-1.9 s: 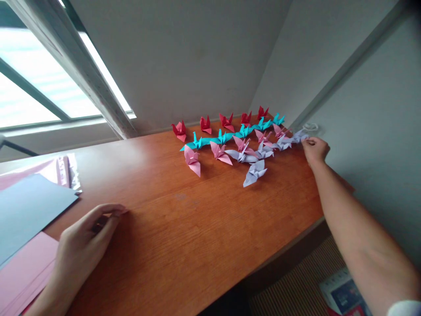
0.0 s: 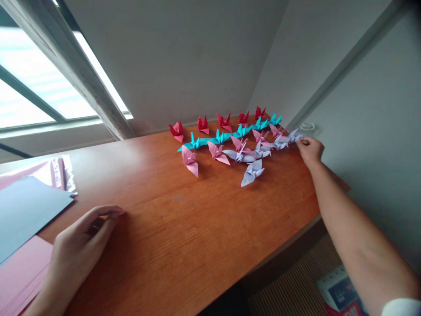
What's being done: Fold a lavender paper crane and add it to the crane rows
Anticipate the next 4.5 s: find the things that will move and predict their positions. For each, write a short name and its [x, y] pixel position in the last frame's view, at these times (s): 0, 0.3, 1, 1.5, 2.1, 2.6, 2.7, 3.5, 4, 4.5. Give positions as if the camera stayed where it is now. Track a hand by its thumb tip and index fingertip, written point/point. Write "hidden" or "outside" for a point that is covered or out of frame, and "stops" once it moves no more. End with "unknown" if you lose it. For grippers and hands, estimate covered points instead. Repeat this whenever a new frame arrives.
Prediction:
lavender paper crane: [253, 172] [253, 172] [253, 172] [253, 172] [251, 173] [246, 176] [248, 180] [217, 212] stops
left hand: [117, 218]/[119, 215] [115, 219]/[118, 215] [116, 220]/[120, 215] [119, 222]/[124, 217] [121, 223]/[126, 219] stops
right hand: [298, 143]/[297, 142] [299, 143]/[297, 142] [302, 151]/[300, 148] [263, 166]/[262, 166] [264, 171]/[263, 171] [262, 171]/[261, 169] [266, 172]/[265, 172] [251, 156]/[251, 156] [244, 156]/[242, 158] [251, 160]/[247, 161]

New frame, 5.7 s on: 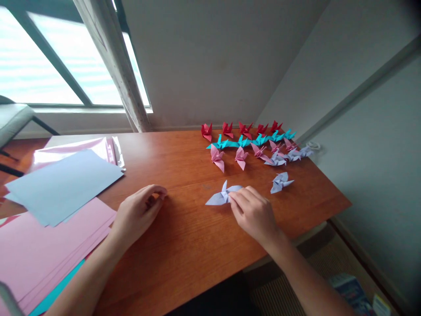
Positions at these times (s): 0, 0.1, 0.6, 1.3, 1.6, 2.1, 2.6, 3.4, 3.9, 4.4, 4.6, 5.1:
lavender paper crane: [223, 197] [222, 198] [224, 198] [224, 198] [224, 198] [224, 198] [224, 198] [224, 198] [224, 198] [224, 198] [224, 198] [231, 191]
right hand: [233, 200]/[227, 201] [232, 198]/[229, 197] [241, 169]/[245, 167] [244, 167]/[246, 168] [246, 167]/[246, 169] [245, 167]/[245, 166] [245, 167]/[245, 169] [239, 168]/[241, 174] [222, 170]/[228, 175] [243, 181]/[241, 183] [236, 190]/[237, 193] [243, 195]/[242, 200]

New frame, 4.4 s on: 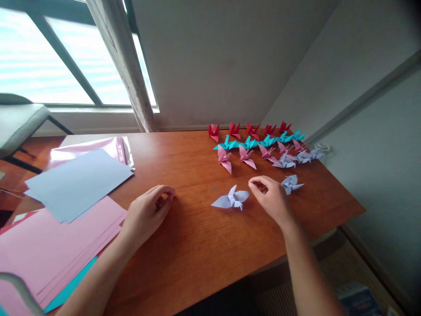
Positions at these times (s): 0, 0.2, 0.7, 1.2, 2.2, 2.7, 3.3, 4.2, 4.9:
lavender paper crane: [291, 184] [291, 184] [291, 184] [291, 184] [291, 184] [291, 184] [291, 184] [285, 186] [276, 193]
lavender paper crane: [231, 199] [231, 199] [238, 193] [243, 178] [241, 173] [239, 170] stops
right hand: [251, 183]/[249, 185] [245, 193]/[245, 195] [251, 198]/[251, 202] [254, 181]/[253, 185] [250, 178]/[250, 181] [249, 175]/[248, 178] [277, 187]/[277, 190] [297, 186]/[295, 186] [287, 187]/[277, 186]

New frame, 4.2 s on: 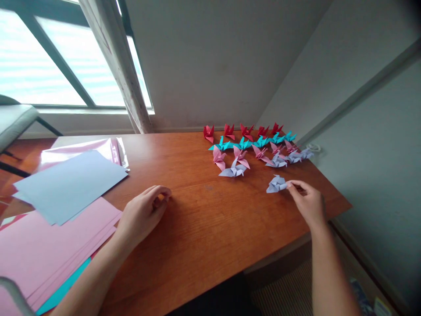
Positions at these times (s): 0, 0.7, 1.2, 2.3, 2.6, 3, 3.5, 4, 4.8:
lavender paper crane: [277, 184] [268, 191] [269, 188] [260, 175] [258, 172] [259, 172] [259, 168] stops
right hand: [288, 184]/[286, 184] [279, 185]/[269, 184] [279, 186]/[277, 187] [267, 174]/[268, 178] [264, 173]/[266, 177] [266, 174]/[266, 178] [265, 172]/[264, 174] [264, 170]/[263, 173] [269, 174]/[268, 175]

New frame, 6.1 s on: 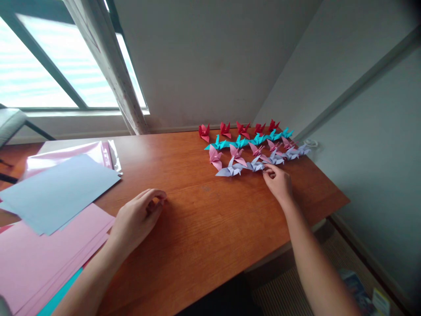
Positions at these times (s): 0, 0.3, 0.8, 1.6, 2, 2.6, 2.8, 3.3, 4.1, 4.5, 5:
right hand: [265, 172]/[263, 166] [266, 171]/[262, 165] [265, 170]/[262, 165] [266, 171]/[263, 167] [264, 171]/[261, 166] [263, 170]/[261, 165] [266, 170]/[262, 166] [253, 179]/[250, 180] [251, 178]/[249, 174] [252, 179]/[248, 175] [228, 205]/[220, 199]

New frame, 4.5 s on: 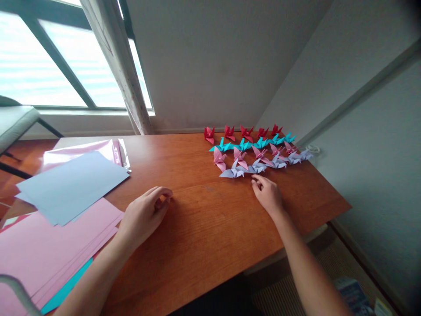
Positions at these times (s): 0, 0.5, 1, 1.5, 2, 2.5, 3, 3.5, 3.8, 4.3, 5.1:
lavender paper sheets: [74, 186] [74, 186] [74, 186] [74, 186] [74, 186] [74, 186] [74, 186] [75, 186] [92, 184] [122, 192] [137, 186]
left hand: [166, 201]/[170, 199] [167, 204]/[173, 202] [167, 205]/[175, 203] [161, 200]/[167, 195] [123, 202]/[121, 183] [81, 200]/[68, 181] [80, 212]/[74, 198] [80, 214]/[75, 198] [73, 210]/[61, 190] [90, 206]/[111, 204] [91, 201]/[114, 198]
right hand: [254, 181]/[251, 177] [231, 206]/[223, 199] [192, 220]/[186, 202] [186, 213]/[183, 195] [185, 215]/[182, 196] [178, 212]/[176, 197] [126, 177]/[128, 171] [106, 177]/[113, 178] [126, 178]/[130, 177] [165, 183]/[166, 182] [175, 181]/[177, 176]

